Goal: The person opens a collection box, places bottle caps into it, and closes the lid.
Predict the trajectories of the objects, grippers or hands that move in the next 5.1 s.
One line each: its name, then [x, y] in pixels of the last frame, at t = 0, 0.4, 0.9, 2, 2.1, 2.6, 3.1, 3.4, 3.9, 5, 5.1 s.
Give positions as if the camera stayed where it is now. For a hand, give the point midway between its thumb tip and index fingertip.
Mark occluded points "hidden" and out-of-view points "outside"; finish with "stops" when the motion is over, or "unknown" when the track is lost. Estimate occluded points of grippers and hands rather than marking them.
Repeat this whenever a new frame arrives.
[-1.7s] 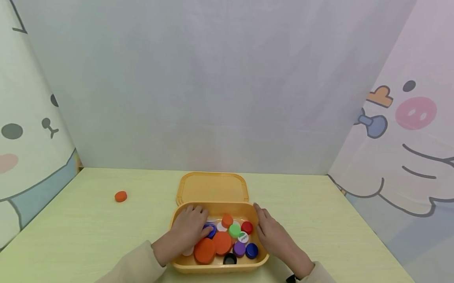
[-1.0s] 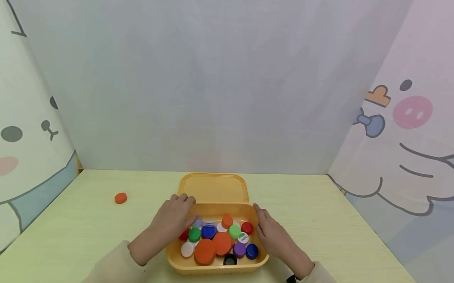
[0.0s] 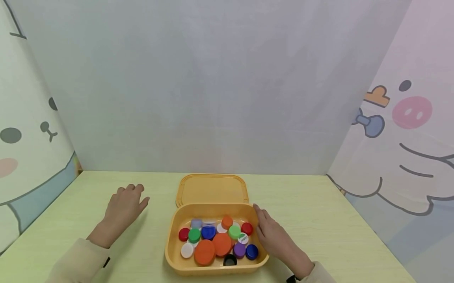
small orange bottle cap: [121, 199] [121, 199] [121, 199] [123, 200] [123, 201] [135, 198] [158, 201] [170, 206] [186, 223] [189, 245] [189, 246]
left hand: [141, 198] [124, 198] [113, 203] [115, 205] [115, 206] [129, 204] [156, 206] [168, 211] [185, 229] [188, 250] [188, 250]

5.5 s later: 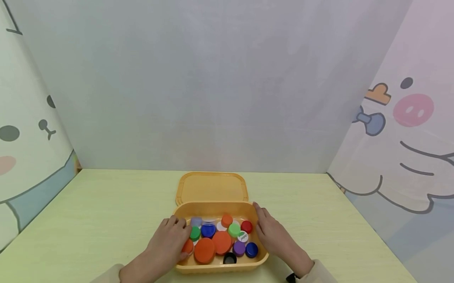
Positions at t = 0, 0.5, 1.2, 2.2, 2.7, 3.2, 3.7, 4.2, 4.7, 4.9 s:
small orange bottle cap: [187, 247] [183, 252] [179, 256] stops
left hand: [187, 251] [183, 254] [189, 233] [177, 195] [175, 197] stops

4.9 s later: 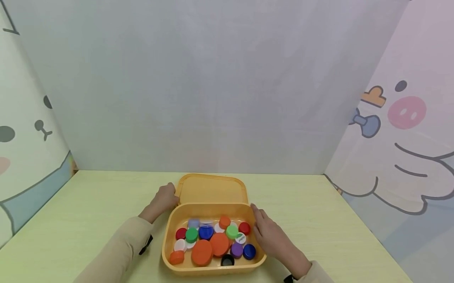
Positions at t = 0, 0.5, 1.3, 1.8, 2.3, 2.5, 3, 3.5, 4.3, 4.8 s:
yellow plastic box lid: [212, 191] [213, 191] [212, 189] [213, 186] [214, 184] [214, 183] [215, 180] [215, 178] [216, 188] [216, 208]
left hand: [172, 200] [177, 201] [175, 198] [176, 196] [175, 194] [175, 193] [175, 189] [175, 186] [173, 197] [170, 212]
right hand: [253, 217] [253, 217] [252, 216] [254, 206] [256, 194] [254, 192] [254, 190] [256, 186] [261, 195] [259, 210]

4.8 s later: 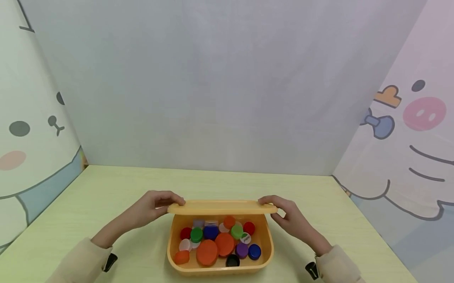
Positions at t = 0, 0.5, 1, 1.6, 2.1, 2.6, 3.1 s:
yellow plastic box lid: [222, 207] [221, 225] [221, 227] [220, 230] [220, 231] [221, 234] hidden
left hand: [176, 210] [173, 224] [174, 226] [174, 223] [185, 209] [185, 211] unknown
right hand: [265, 210] [264, 224] [264, 225] [263, 218] [255, 212] [256, 215] unknown

